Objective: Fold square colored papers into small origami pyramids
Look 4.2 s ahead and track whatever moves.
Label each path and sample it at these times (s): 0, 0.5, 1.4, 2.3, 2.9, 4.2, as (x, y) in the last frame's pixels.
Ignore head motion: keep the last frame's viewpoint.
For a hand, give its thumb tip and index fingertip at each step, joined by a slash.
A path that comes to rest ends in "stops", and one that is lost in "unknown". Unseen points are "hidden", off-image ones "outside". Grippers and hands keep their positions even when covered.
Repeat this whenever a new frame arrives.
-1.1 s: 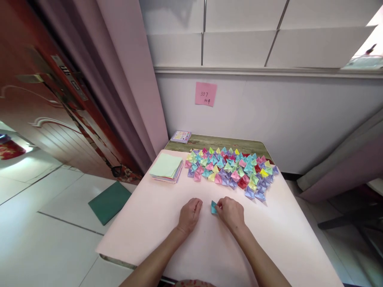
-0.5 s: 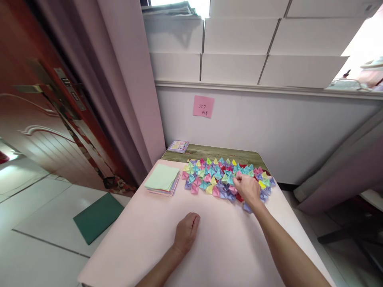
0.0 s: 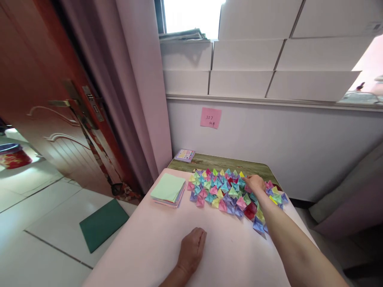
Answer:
light green paper sheet: (168, 188) (168, 188) (170, 186) (219, 248) (220, 242) (223, 237)
left hand: (204, 234)/(205, 242) (205, 236)/(207, 237) (170, 195)/(173, 197) (203, 266)/(208, 261) (208, 242)/(204, 226) (223, 244)/(224, 245)
right hand: (244, 177)/(247, 180) (238, 245)/(237, 249) (238, 259)/(237, 259) outside/(227, 258) (235, 251)/(238, 235) (238, 252)/(238, 242)

